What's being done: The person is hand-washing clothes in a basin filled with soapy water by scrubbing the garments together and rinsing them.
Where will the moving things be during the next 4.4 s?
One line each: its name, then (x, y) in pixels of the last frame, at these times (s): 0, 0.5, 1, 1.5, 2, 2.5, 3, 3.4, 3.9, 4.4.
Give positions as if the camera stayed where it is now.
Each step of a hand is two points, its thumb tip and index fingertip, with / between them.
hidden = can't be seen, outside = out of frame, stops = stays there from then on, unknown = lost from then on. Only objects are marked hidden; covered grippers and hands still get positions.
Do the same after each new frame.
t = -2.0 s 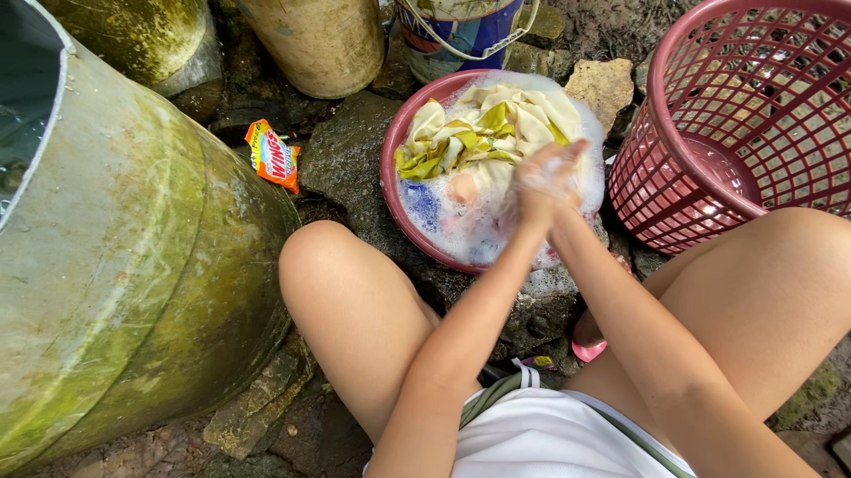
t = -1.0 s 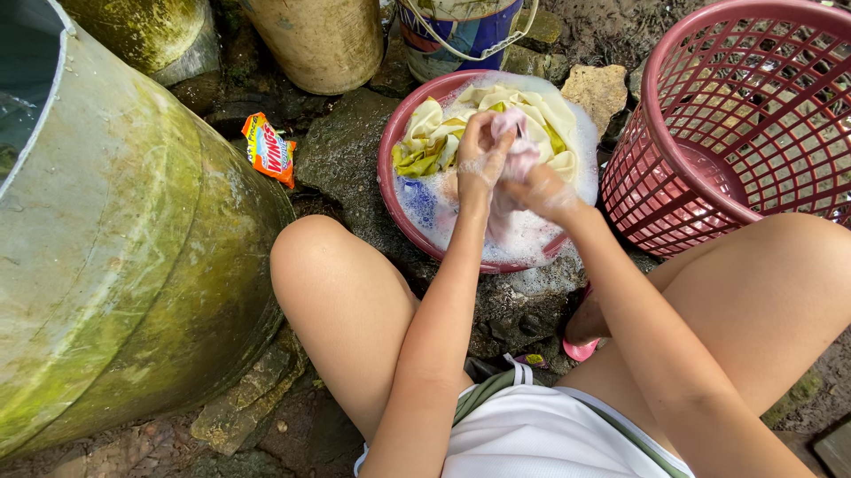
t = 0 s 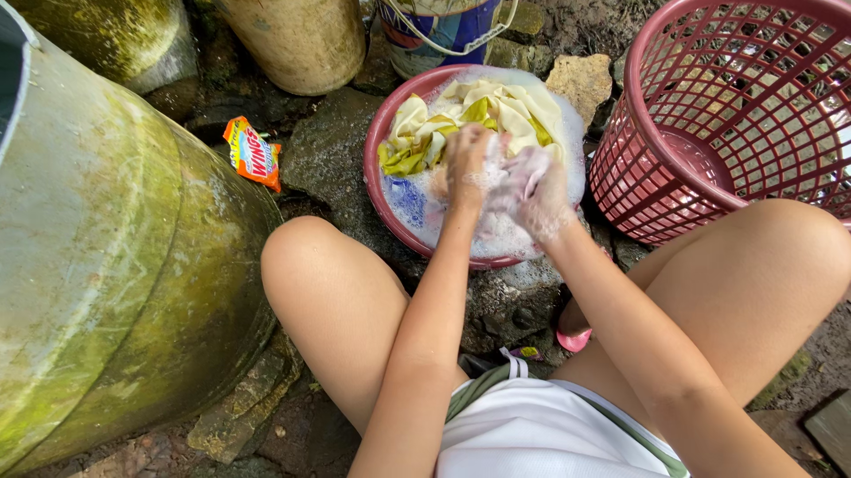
pale pink printed garment: (513, 175) (508, 163) (507, 182) (489, 168) (512, 171) (513, 164) (533, 140) (512, 188) (518, 165) (519, 170)
left hand: (503, 138)/(496, 142) (488, 164)/(494, 149) (504, 163)/(499, 161) (470, 163)/(468, 158) (484, 164)/(483, 153) (499, 141)/(497, 133) (469, 168)/(460, 155) (527, 158)/(504, 140) (523, 158)/(504, 119) (493, 159)/(484, 143)
right hand: (528, 150)/(507, 151) (542, 132)/(524, 144) (520, 160)/(509, 164) (515, 153)/(514, 145) (537, 154)/(544, 132) (482, 200)/(490, 191) (594, 101)/(567, 107) (517, 152)/(503, 154) (490, 180)/(498, 156) (558, 120)/(532, 129)

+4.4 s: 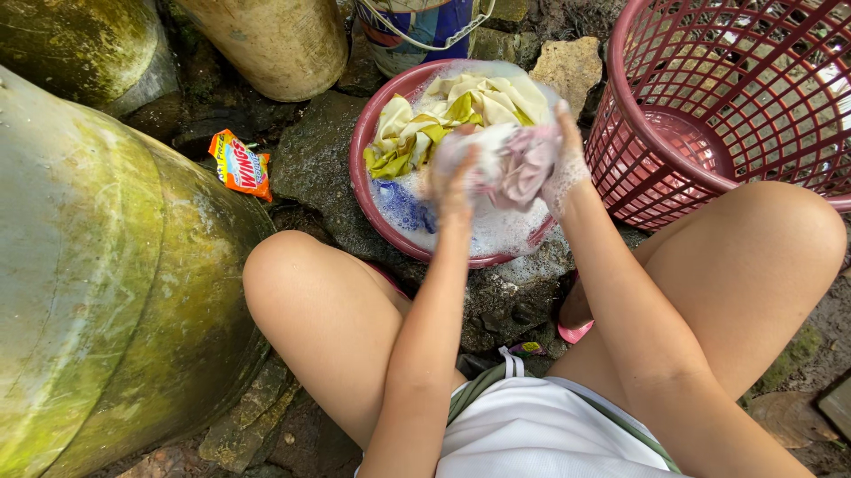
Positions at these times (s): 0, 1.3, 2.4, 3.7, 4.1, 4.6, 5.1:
pale pink printed garment: (512, 162) (539, 122) (482, 182) (491, 190) stops
left hand: (484, 153)/(474, 136) (472, 172)/(474, 164) (461, 151)/(455, 149) (482, 194)/(484, 185) (485, 220)/(482, 215) (485, 235)/(483, 231) (479, 197)/(476, 187)
right hand: (549, 107)/(523, 118) (566, 93)/(535, 86) (485, 166)/(480, 170) (502, 204)/(490, 182) (513, 238)/(509, 234) (511, 246)/(509, 243) (492, 183)/(487, 177)

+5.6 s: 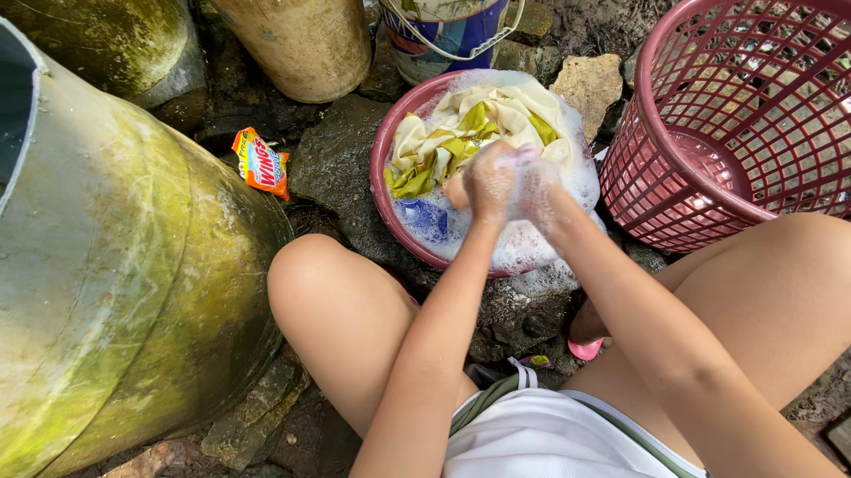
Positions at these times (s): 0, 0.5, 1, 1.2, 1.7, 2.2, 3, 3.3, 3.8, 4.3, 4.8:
pale pink printed garment: (521, 179) (483, 179) (516, 151) (526, 161) (504, 186) (535, 136) (506, 174) (512, 167) (515, 159) (505, 173) (522, 127)
left hand: (514, 159)/(514, 160) (468, 167)/(473, 161) (523, 185)/(511, 168) (485, 156)/(487, 147) (496, 138)/(496, 152) (523, 175)/(507, 152) (480, 147)/(477, 147) (504, 140)/(498, 142) (487, 174)/(483, 152) (462, 157)/(466, 158) (486, 166)/(477, 149)
right hand: (516, 154)/(514, 155) (489, 217)/(481, 176) (530, 122)/(523, 130) (582, 125)/(555, 126) (502, 162)/(502, 169) (521, 131)/(529, 123) (512, 141)/(508, 147) (494, 186)/(509, 182) (541, 118)/(530, 129) (489, 157)/(479, 165) (501, 136)/(492, 143)

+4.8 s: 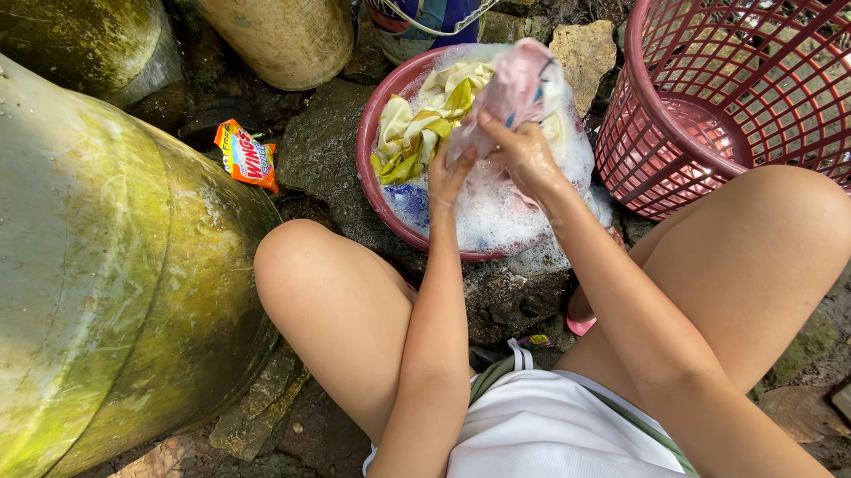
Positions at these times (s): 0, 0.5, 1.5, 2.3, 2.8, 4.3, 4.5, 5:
pale pink printed garment: (508, 106) (494, 153) (486, 165) (497, 178) (504, 174) (495, 166) stops
left hand: (473, 149)/(464, 132) (486, 102)/(491, 123) (464, 140)/(471, 134) (471, 170)/(470, 156) (481, 168)/(477, 163) (466, 161)/(464, 148) (469, 144)/(481, 140) (460, 154)/(471, 145)
right hand: (485, 117)/(477, 125) (480, 132)/(472, 138) (504, 140)/(497, 143) (503, 158)/(503, 159) (509, 149)/(499, 156) (507, 162)/(510, 155) (520, 150)/(518, 151) (502, 157)/(504, 156)

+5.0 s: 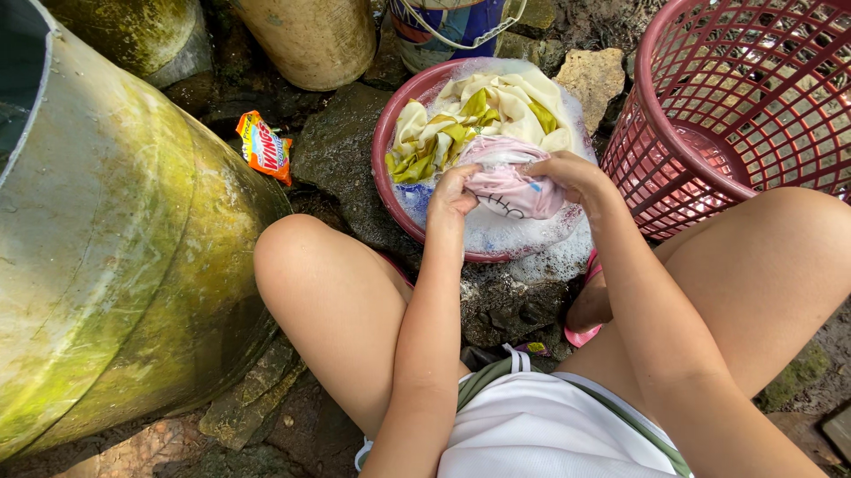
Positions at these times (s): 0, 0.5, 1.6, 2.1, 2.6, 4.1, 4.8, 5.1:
pale pink printed garment: (511, 178) (515, 165) (529, 160) (529, 171) (509, 175) (511, 172) (504, 179) (497, 166)
left hand: (483, 160)/(493, 153) (482, 161)/(489, 150) (516, 169)/(504, 151) (512, 162)/(508, 151) (477, 153)/(488, 147) (478, 155)/(491, 149) (509, 177)/(512, 171) (503, 165)/(504, 157)
right hand: (523, 166)/(525, 165) (530, 152)/(524, 143) (550, 138)/(534, 129) (550, 152)/(541, 149) (523, 173)/(528, 167) (538, 161)/(537, 154) (514, 177)/(515, 159) (509, 184)/(519, 157)

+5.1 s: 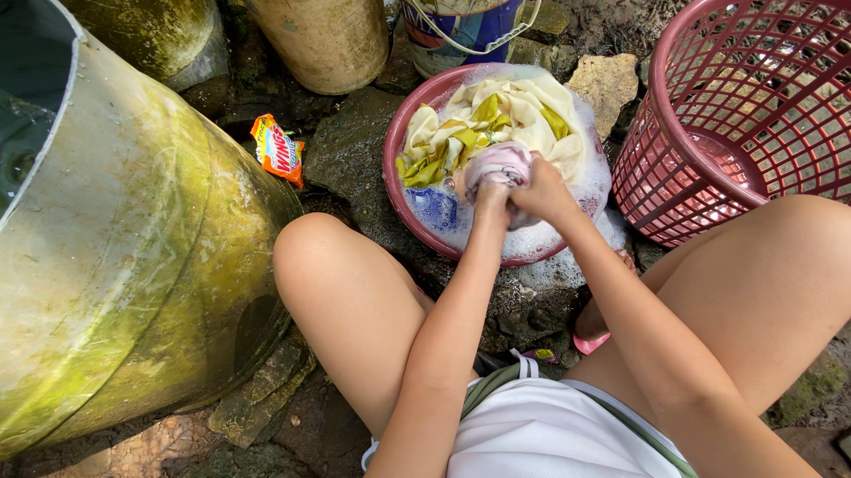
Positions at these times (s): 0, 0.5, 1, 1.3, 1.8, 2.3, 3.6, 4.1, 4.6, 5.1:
pale pink printed garment: (500, 173) (490, 185) (543, 190) (514, 195) (494, 183) (489, 188) (496, 202) (501, 183) (531, 165) (515, 185)
left hand: (506, 172)/(508, 164) (485, 158)/(494, 154) (529, 166)/(532, 166) (516, 177)/(519, 181) (516, 162)/(512, 168) (494, 182)/(495, 184) (547, 158)/(545, 166) (403, 161)/(411, 162) (518, 172)/(499, 159) (538, 168)/(532, 164)
right hand: (512, 191)/(522, 164) (500, 198)/(497, 178) (546, 160)/(534, 165) (512, 202)/(504, 185) (517, 184)/(526, 161) (496, 203)/(505, 182) (529, 163)/(515, 173) (538, 154)/(544, 152) (557, 133)/(557, 136) (547, 153)/(527, 162)

